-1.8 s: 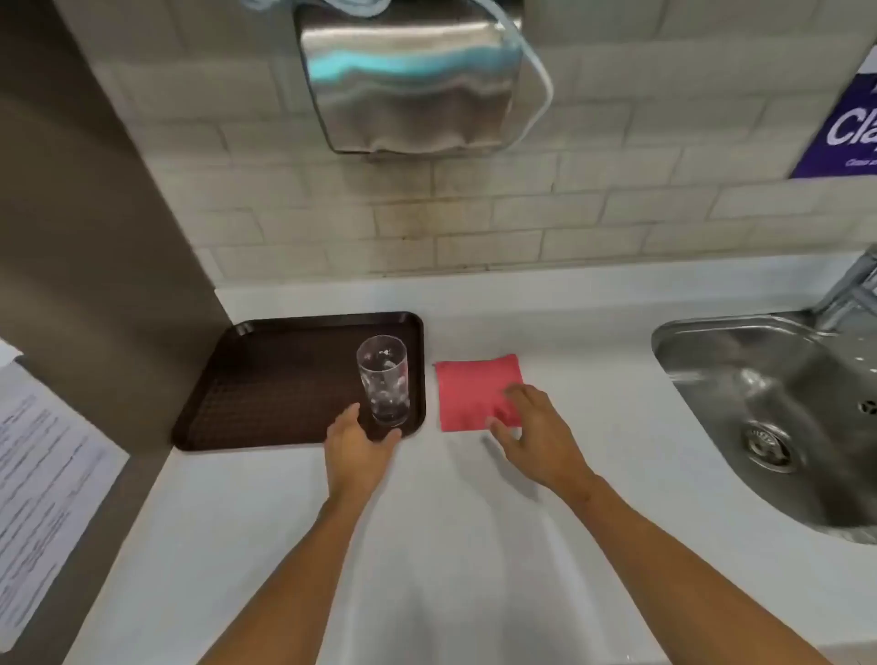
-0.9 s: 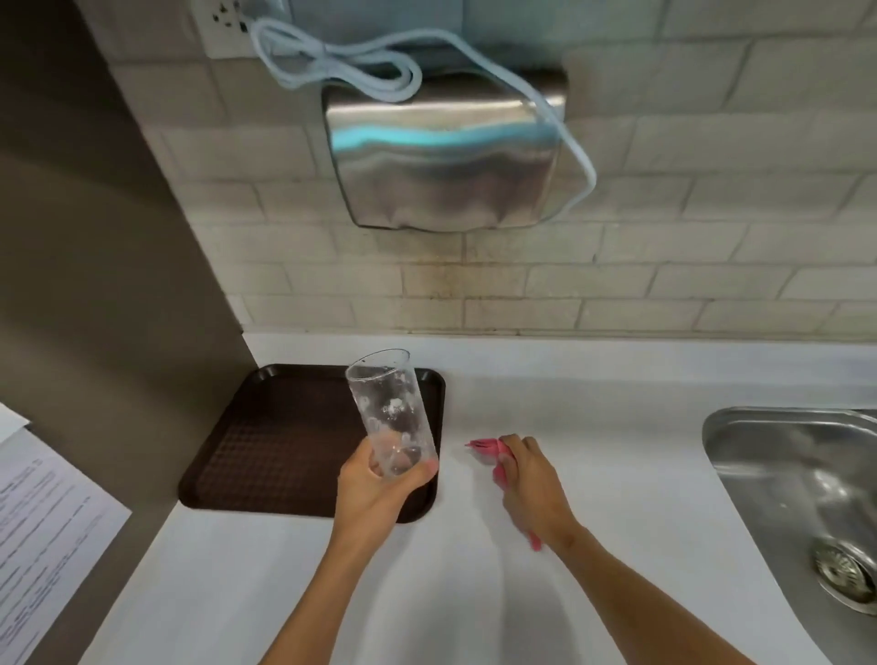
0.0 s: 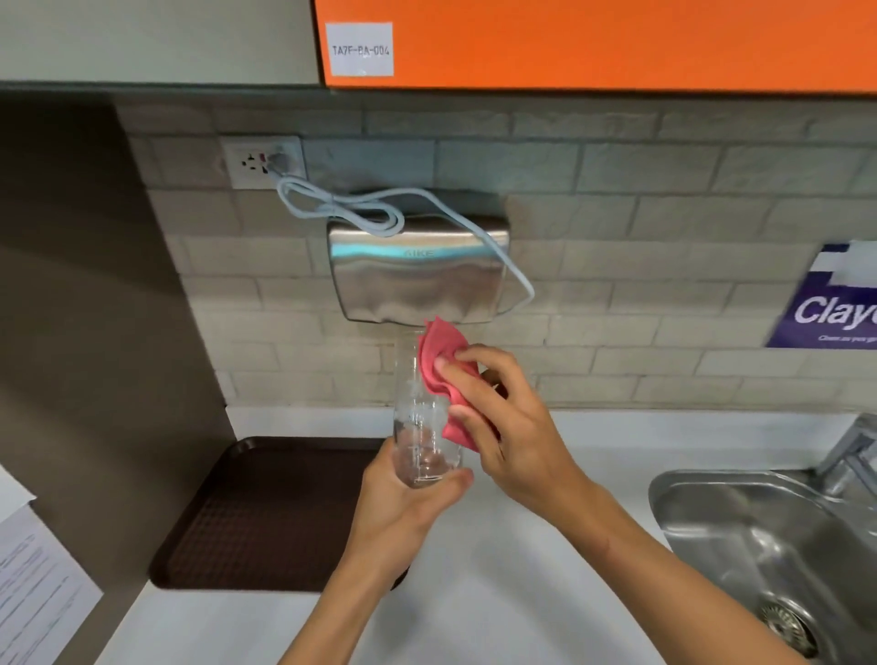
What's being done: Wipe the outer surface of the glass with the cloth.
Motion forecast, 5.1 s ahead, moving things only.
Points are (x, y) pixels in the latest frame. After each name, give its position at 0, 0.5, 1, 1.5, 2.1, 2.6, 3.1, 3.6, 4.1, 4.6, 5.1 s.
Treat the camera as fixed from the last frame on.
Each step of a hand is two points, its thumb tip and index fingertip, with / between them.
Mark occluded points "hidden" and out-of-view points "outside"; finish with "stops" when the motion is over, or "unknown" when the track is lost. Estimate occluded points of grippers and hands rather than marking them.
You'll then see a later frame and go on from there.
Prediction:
clear drinking glass: (426, 409) (430, 415) (420, 388) (429, 382) (438, 391) (429, 396) (439, 390) (441, 391) (436, 387) (413, 374) (416, 355)
pink cloth: (452, 376) (437, 362) (427, 335) (438, 351) (467, 353) (450, 367) (449, 388) (465, 340) (455, 367) (429, 361) (449, 368)
left hand: (469, 479)/(446, 444) (478, 473)/(455, 439) (472, 437)/(454, 411) (482, 459)/(455, 413) (491, 482)/(459, 425) (484, 492)/(462, 429) (480, 485)/(462, 449) (499, 492)/(448, 427) (491, 479)/(457, 430) (465, 433)/(444, 392) (465, 460)/(435, 395)
right hand: (460, 393)/(446, 356) (433, 381)/(421, 346) (424, 372)/(404, 326) (407, 375)/(427, 300) (443, 344)/(483, 278) (391, 392)/(491, 293) (475, 339)/(410, 375) (386, 358)/(500, 269) (460, 294)/(447, 294) (421, 368)/(474, 294) (469, 340)/(445, 302)

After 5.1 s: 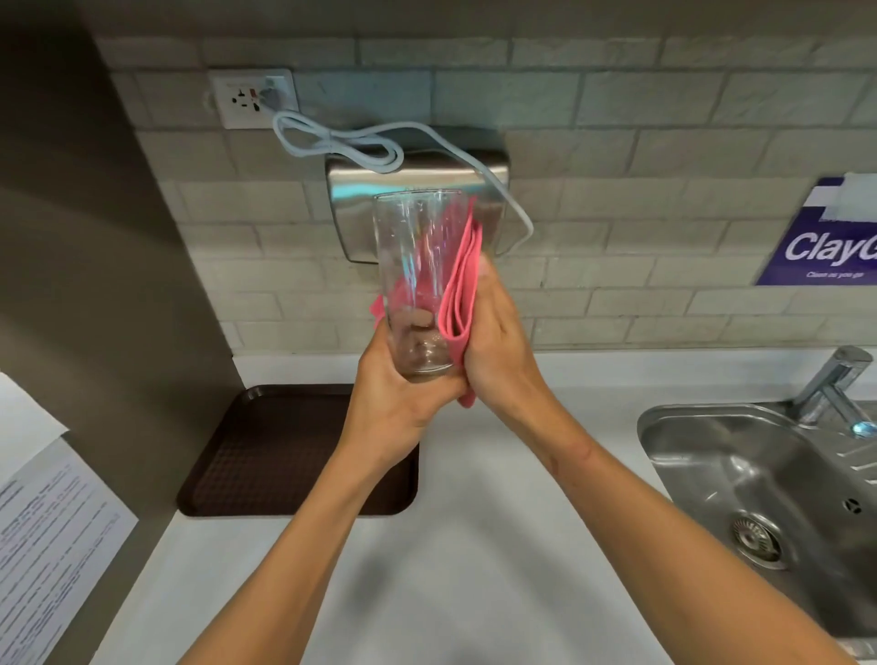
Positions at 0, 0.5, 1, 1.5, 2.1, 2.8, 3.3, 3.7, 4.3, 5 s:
clear drinking glass: (422, 284) (436, 304) (414, 299) (425, 305) (427, 304) (411, 326) (417, 329) (415, 324) (422, 328) (422, 328)
pink cloth: (455, 291) (452, 240) (446, 303) (447, 296) (468, 287) (414, 281) (432, 279) (405, 268) (427, 245) (416, 242)
left hand: (471, 376)/(441, 321) (492, 388)/(458, 344) (469, 384)/(454, 328) (452, 387)/(470, 363) (373, 316)/(438, 325) (377, 315)/(437, 307) (399, 320)/(438, 322) (396, 309)/(447, 313) (393, 317)/(454, 322) (396, 314)/(455, 314)
right hand: (474, 261)/(449, 229) (436, 224)/(488, 159) (422, 310)/(463, 230) (428, 263)/(419, 251) (426, 276)/(429, 272) (375, 336)/(376, 249) (386, 348)/(381, 287) (379, 308)/(385, 225) (405, 254)/(438, 182) (402, 249)/(432, 168)

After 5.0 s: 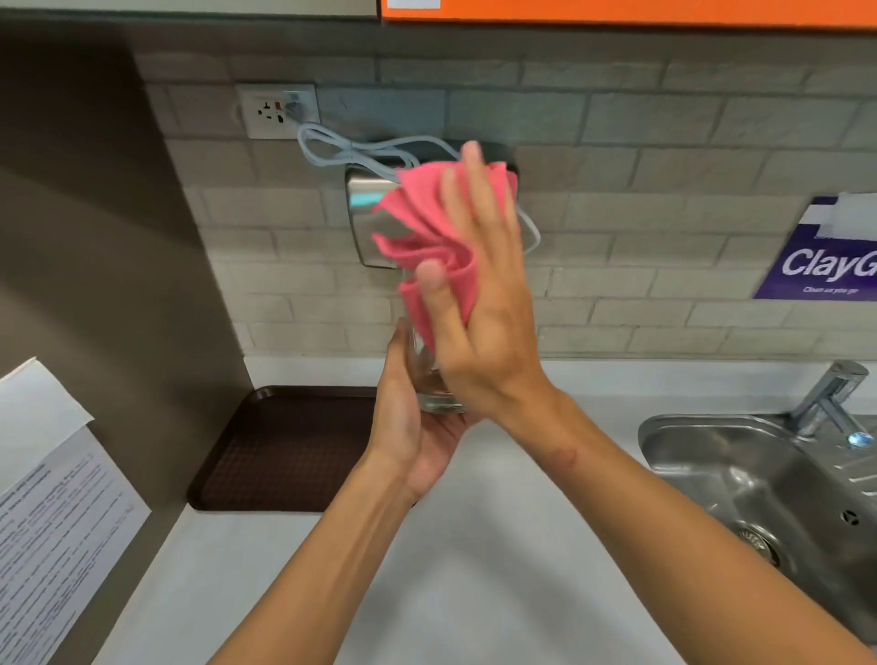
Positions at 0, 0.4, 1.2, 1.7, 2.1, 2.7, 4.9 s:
clear drinking glass: (437, 326) (435, 308) (415, 297) (426, 302) (446, 304) (444, 318) hidden
pink cloth: (438, 244) (473, 307) (440, 359) (419, 337) (471, 233) (450, 245) (426, 341)
left hand: (414, 312)/(468, 314) (401, 316)/(457, 316) (385, 307)/(456, 310) (406, 320)/(399, 303) (413, 311)/(469, 320) (419, 313)/(476, 315) unknown
right hand: (426, 250)/(454, 178) (441, 316)/(450, 281) (400, 378)/(439, 307) (373, 398)/(397, 299) (443, 228)/(459, 189) (410, 264)/(492, 174) (392, 415)/(389, 319)

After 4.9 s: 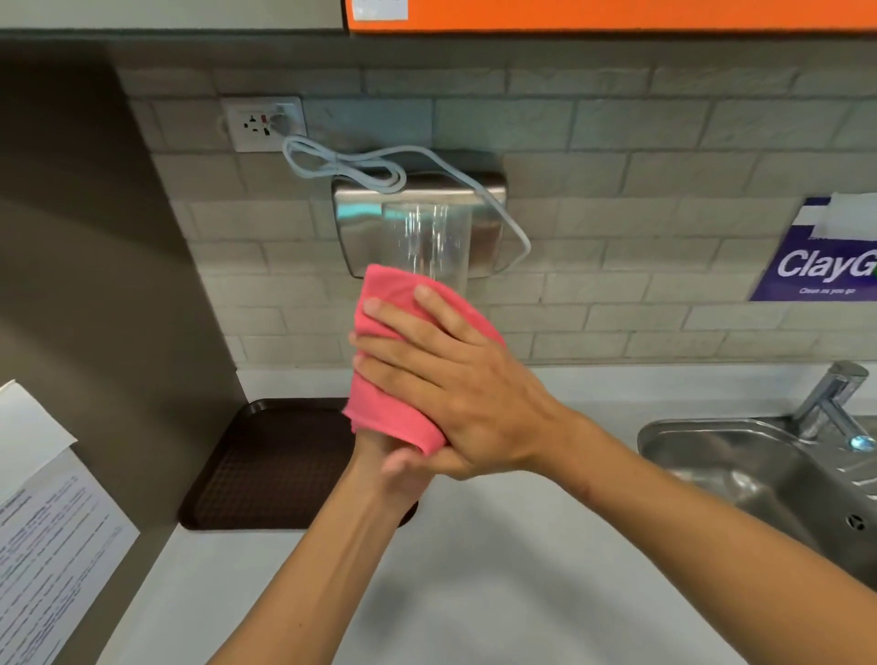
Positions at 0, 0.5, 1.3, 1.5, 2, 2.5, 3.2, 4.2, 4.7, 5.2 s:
clear drinking glass: hidden hidden (436, 309) (444, 319) (444, 312) (433, 298) (429, 304) (408, 290) (413, 299) (441, 319)
pink cloth: (411, 357) (431, 344) (464, 323) (467, 331) (458, 324) (476, 315) (446, 254) (430, 315) (428, 271) (483, 278)

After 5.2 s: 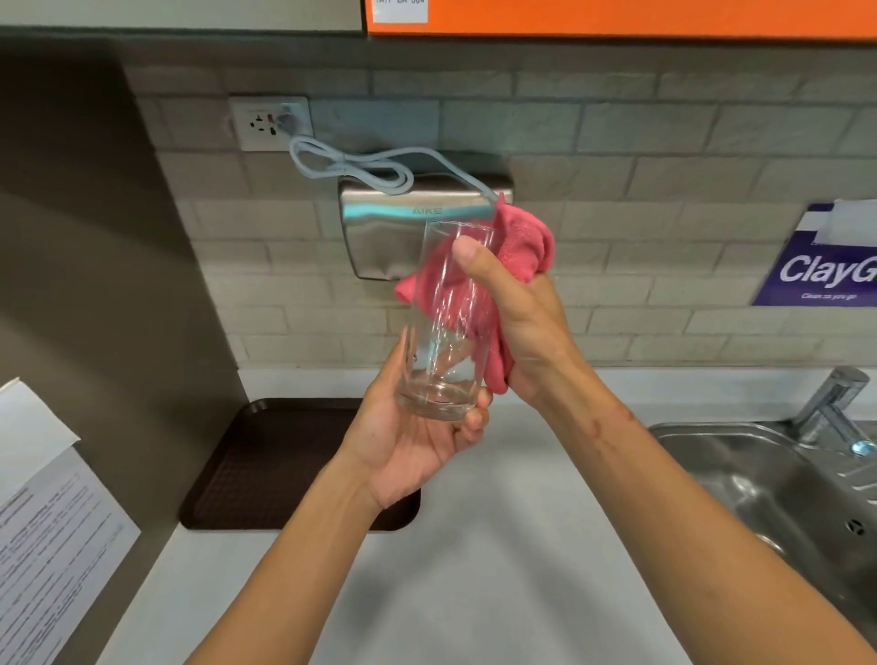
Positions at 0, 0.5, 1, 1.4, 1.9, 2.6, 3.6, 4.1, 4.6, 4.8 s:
clear drinking glass: (449, 321) (452, 317) (456, 327) (446, 329) (435, 328) (443, 315) (436, 314) (440, 333) (414, 305) (434, 308)
pink cloth: (493, 281) (492, 306) (524, 279) (497, 329) (441, 273) (412, 384) (425, 324) (457, 273) (453, 354) (456, 348)
left hand: (416, 324)/(490, 351) (393, 311)/(450, 304) (416, 319)/(468, 331) (400, 324)/(462, 337) (401, 320)/(459, 332) (412, 362)/(442, 354) (410, 342)/(459, 343) (429, 328)/(479, 337) (378, 314)/(444, 320) (385, 318)/(440, 316)
right hand: (445, 252)/(447, 237) (503, 240)/(450, 252) (575, 199)/(497, 213) (537, 268)/(459, 280) (418, 307)/(432, 251) (417, 391)/(398, 373) (429, 357)/(428, 295) (448, 316)/(479, 236) (428, 359)/(428, 348) (401, 353)/(425, 325)

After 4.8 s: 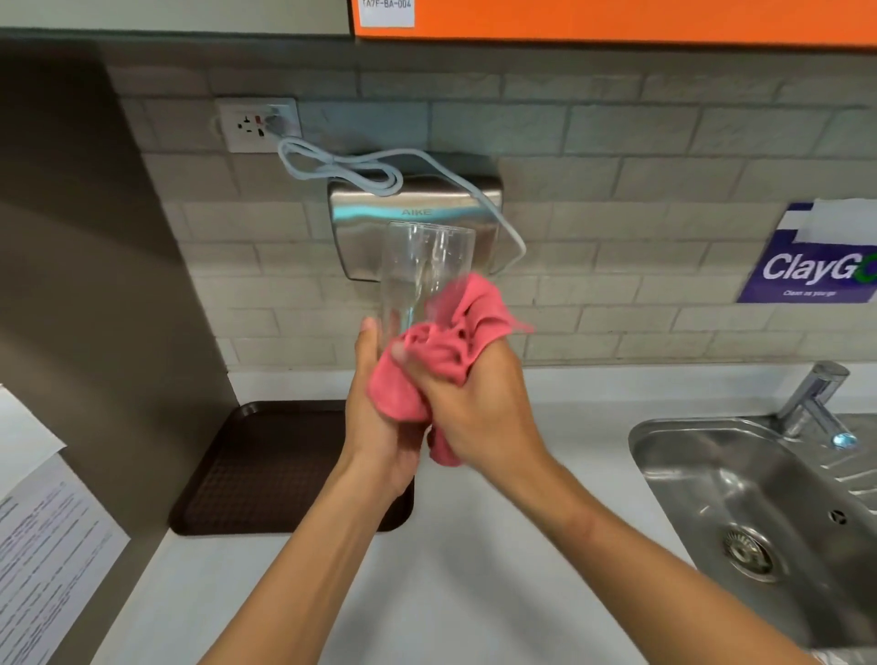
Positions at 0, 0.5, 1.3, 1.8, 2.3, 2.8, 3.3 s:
clear drinking glass: (425, 308) (440, 325) (420, 294) (426, 314) (434, 299) (436, 320) (426, 336)
pink cloth: (447, 348) (469, 300) (450, 322) (445, 310) (445, 345) (476, 293) (467, 353)
left hand: (376, 319)/(431, 317) (411, 325)/(450, 320) (383, 309)/(451, 307) (400, 329)/(462, 340) (396, 338)/(453, 327) (397, 347)/(457, 343) (380, 350)/(409, 352)
right hand: (393, 353)/(416, 325) (440, 248)/(474, 240) (452, 243)/(442, 284) (449, 238)/(440, 254) (420, 303)/(436, 300) (451, 278)/(455, 262) (457, 328)/(451, 325)

